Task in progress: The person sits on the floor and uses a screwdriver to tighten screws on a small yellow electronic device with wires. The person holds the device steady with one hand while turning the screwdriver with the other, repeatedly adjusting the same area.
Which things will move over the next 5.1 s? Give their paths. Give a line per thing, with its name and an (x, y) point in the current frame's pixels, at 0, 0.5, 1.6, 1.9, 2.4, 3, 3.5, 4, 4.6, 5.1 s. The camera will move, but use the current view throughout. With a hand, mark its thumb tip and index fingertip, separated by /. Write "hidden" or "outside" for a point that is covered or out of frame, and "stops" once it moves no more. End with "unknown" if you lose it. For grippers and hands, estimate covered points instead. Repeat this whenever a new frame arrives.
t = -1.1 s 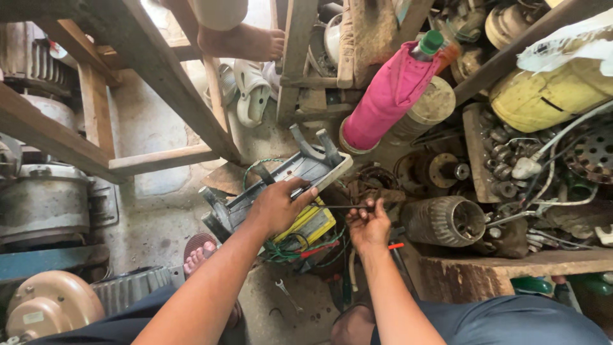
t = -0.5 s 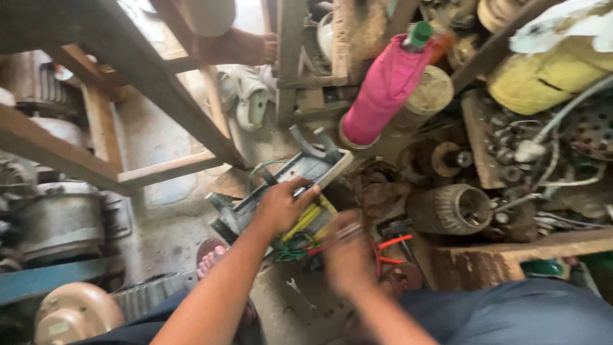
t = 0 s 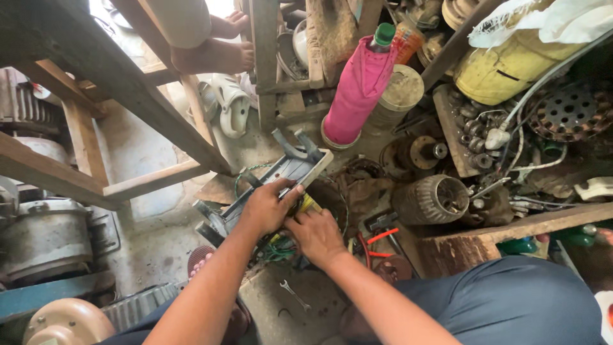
metal offset ring wrench: (346, 210) (359, 192) (307, 244) (291, 260) (351, 194) (354, 200) (348, 201) (292, 232) (289, 244) (347, 197)
right hand: (291, 234)/(288, 225) (337, 198)/(328, 201) (313, 209)/(308, 208) (290, 246)/(290, 238) (339, 195)/(330, 197) (349, 192)/(337, 199) (346, 195)/(335, 200) (288, 242)/(288, 230) (298, 243)/(294, 237) (360, 187)/(343, 196)

